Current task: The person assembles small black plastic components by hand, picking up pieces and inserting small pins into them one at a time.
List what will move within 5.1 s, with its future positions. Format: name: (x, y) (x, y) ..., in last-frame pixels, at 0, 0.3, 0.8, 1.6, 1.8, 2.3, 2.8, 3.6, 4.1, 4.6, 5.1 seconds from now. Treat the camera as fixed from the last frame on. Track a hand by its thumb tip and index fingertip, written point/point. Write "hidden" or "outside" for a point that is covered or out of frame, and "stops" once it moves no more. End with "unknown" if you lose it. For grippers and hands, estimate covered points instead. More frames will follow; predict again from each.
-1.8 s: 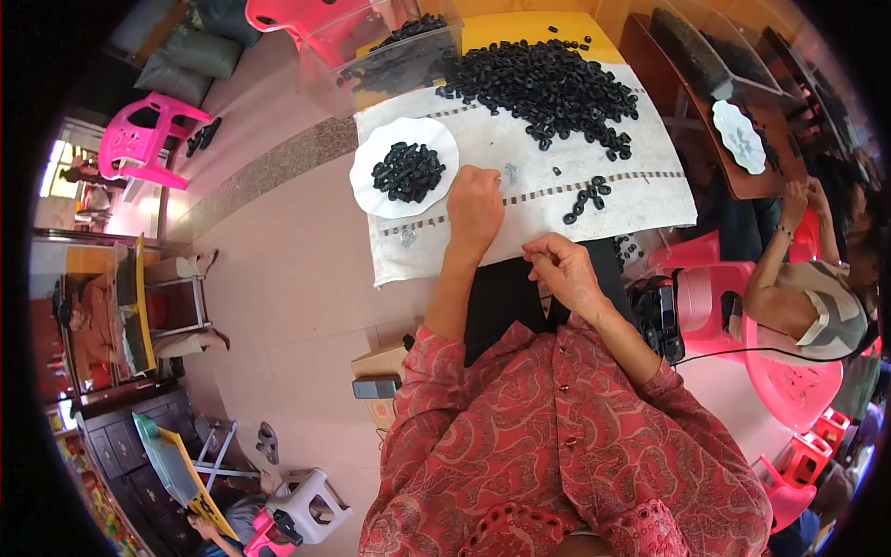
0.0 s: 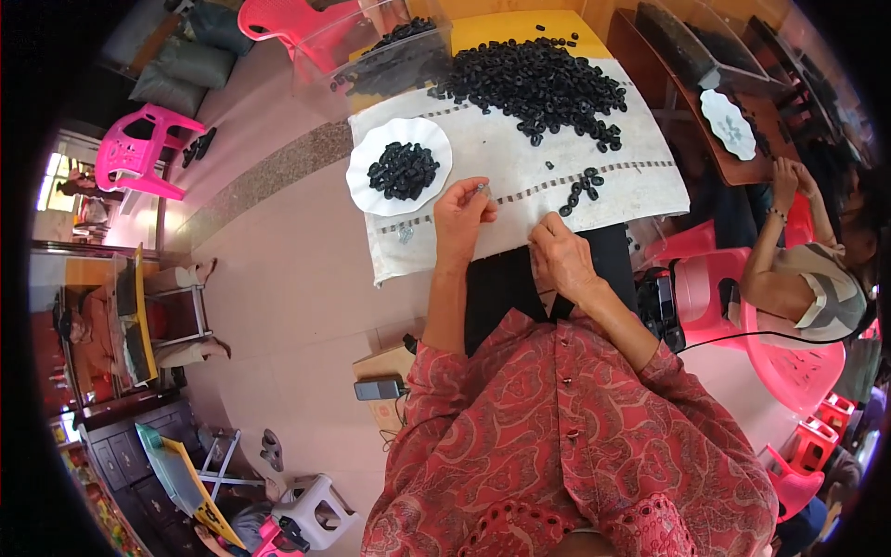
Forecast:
tangle of small metal springs: (482, 188) (507, 209) (509, 205) (507, 201) (512, 200) (502, 199) (502, 199) (502, 207) stops
left hand: (486, 191)/(488, 183) (508, 209)/(509, 198) (504, 206)/(505, 196) (498, 202)/(500, 199) (491, 198)/(490, 197) (476, 196)/(475, 191) (484, 185)/(481, 186) (498, 223)/(495, 215) (500, 219)/(500, 208) (499, 218)/(500, 207) (499, 213)/(507, 216)
right hand: (540, 243)/(538, 238) (523, 223)/(525, 222) (518, 217)/(521, 215) (520, 210)/(523, 204) (528, 203)/(525, 197) (524, 193)/(525, 187) (518, 201)/(512, 194) (520, 201)/(523, 199) (512, 212)/(508, 214) (515, 212)/(509, 210) (514, 214)/(513, 208)

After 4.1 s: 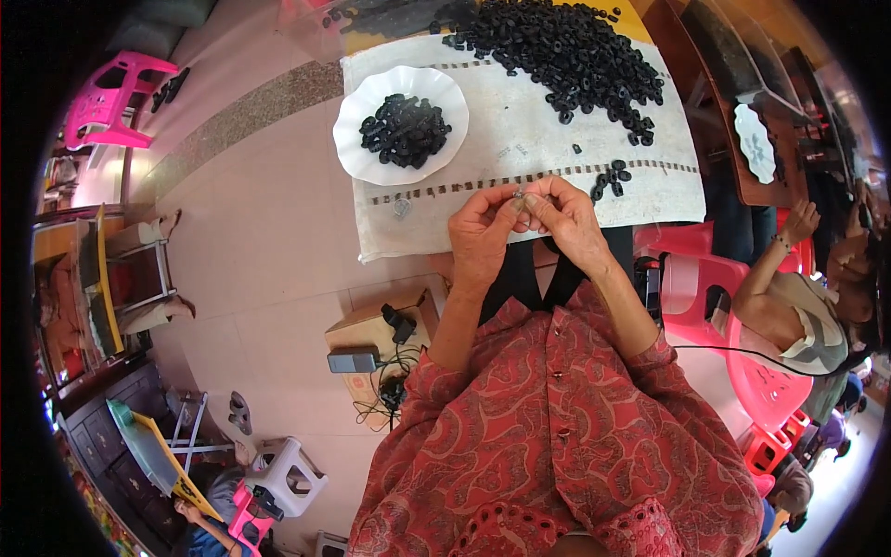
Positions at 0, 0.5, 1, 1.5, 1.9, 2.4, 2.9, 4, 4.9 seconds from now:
left hand: (517, 203)/(517, 190) (516, 203)/(518, 190) (516, 197)/(524, 201) (518, 198)/(522, 194) (524, 202)/(528, 190) (527, 204)/(526, 195) (518, 202)/(513, 184) (514, 199)/(515, 193) (508, 186)/(517, 184)

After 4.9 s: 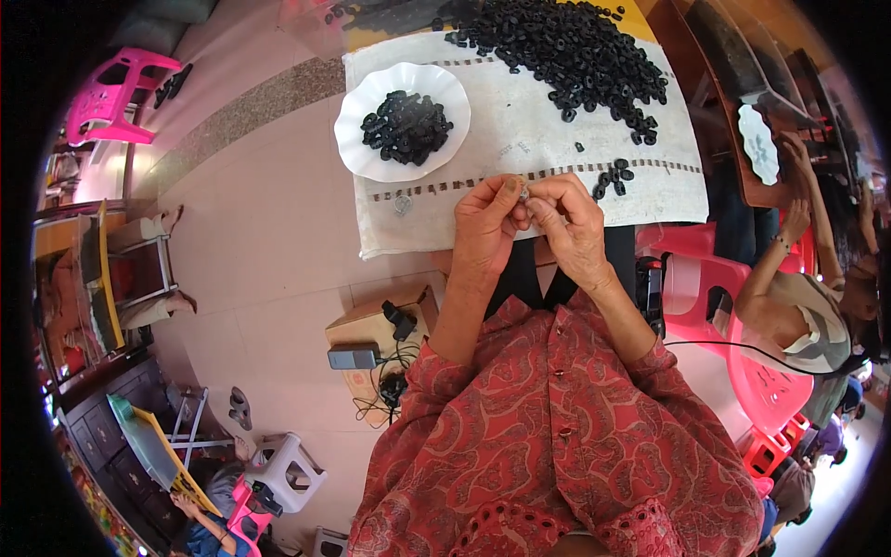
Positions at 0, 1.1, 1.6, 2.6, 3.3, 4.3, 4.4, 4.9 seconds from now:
tangle of small metal springs: (523, 194) (533, 182) (530, 186) (535, 184) (535, 190) (543, 195) stops
left hand: (508, 183)/(518, 181) (524, 188)/(525, 179) (518, 182)/(517, 183) (523, 186)/(529, 179) (528, 196)/(532, 183) (530, 199)/(535, 189) stops
right hand: (535, 203)/(534, 194) (543, 193)/(537, 191) (537, 195)/(537, 190) (546, 191)/(544, 186) (546, 196)/(540, 195) (551, 193)/(549, 204) (555, 189)/(549, 200) (560, 187)/(555, 205)

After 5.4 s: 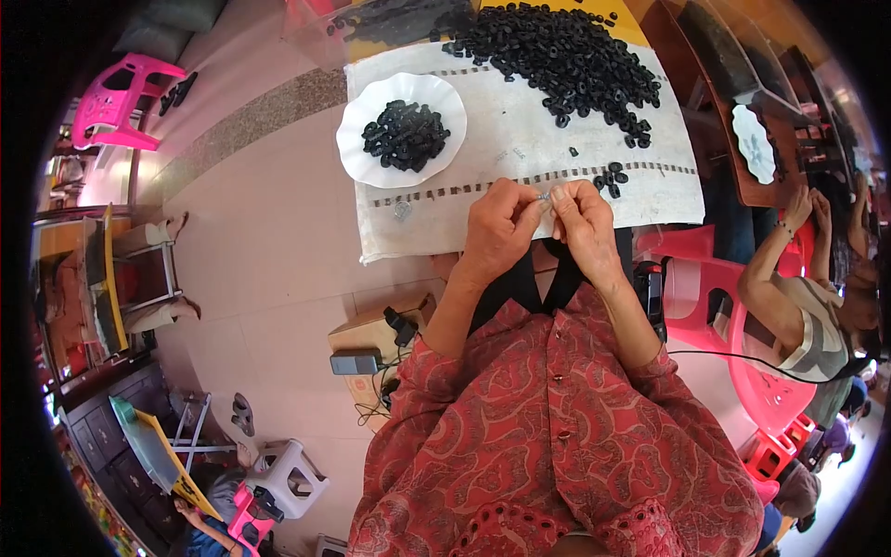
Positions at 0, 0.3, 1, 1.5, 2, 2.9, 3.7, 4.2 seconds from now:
tangle of small metal springs: (544, 196) (541, 200) (542, 194) (539, 199) (533, 196) (541, 207) (529, 194) (525, 194)
left hand: (535, 206)/(533, 199) (532, 206)/(542, 212) (535, 200)/(539, 193) (521, 201)/(528, 191) (517, 200)/(522, 192) (531, 215)/(533, 214) (513, 190)/(519, 190) (517, 194)/(518, 194)
right hand: (557, 190)/(554, 203) (552, 190)/(546, 203) (557, 189)/(549, 207) (553, 194)/(546, 214) (548, 186)/(540, 214) (544, 191)/(544, 205) (545, 188)/(542, 203) (531, 202)/(536, 205)

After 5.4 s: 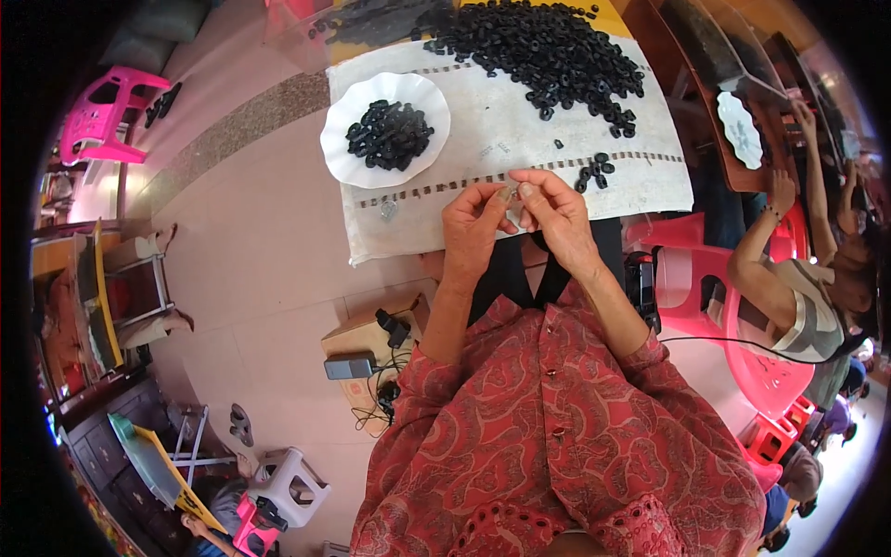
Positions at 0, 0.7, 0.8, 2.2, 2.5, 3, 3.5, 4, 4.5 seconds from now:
left hand: (505, 193)/(510, 190) (512, 191)/(518, 191) (512, 192)/(518, 190) (496, 202)/(500, 193) (506, 194)/(504, 184) (512, 204)/(513, 194) (528, 229)/(525, 223) (564, 240)/(558, 232) (577, 243)/(572, 239)
right hand: (528, 189)/(516, 180) (525, 190)/(518, 185) (525, 190)/(519, 188) (519, 172)/(518, 164) (524, 176)/(526, 183) (522, 201)/(519, 205) (504, 172)/(507, 171) (499, 176)/(506, 177) (506, 188)/(513, 185)

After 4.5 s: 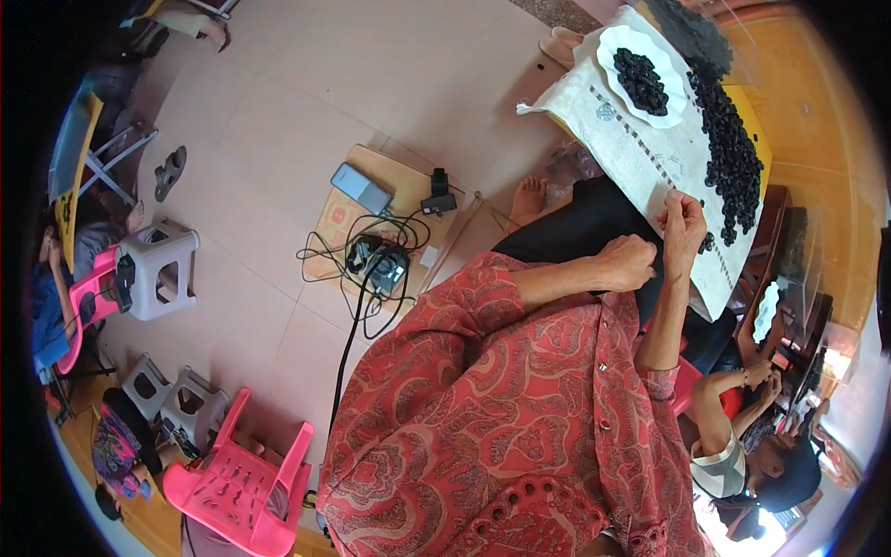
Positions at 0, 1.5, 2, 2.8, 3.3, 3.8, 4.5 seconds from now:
black oval plastic housing: hidden (682, 239) (682, 239) (694, 229) (691, 234) (687, 236) (681, 216)
left hand: (654, 269)/(646, 264) (677, 220)/(671, 219) (677, 244)/(681, 233) (690, 233)/(693, 227) (683, 236)/(689, 228) (680, 231)/(686, 228) (677, 210)/(683, 211)
right hand: (675, 191)/(669, 194) (690, 258)/(687, 256) (689, 266)/(687, 264) (705, 250)/(702, 246) (702, 247)/(699, 247) (694, 247)/(693, 248) (699, 218)/(699, 217)

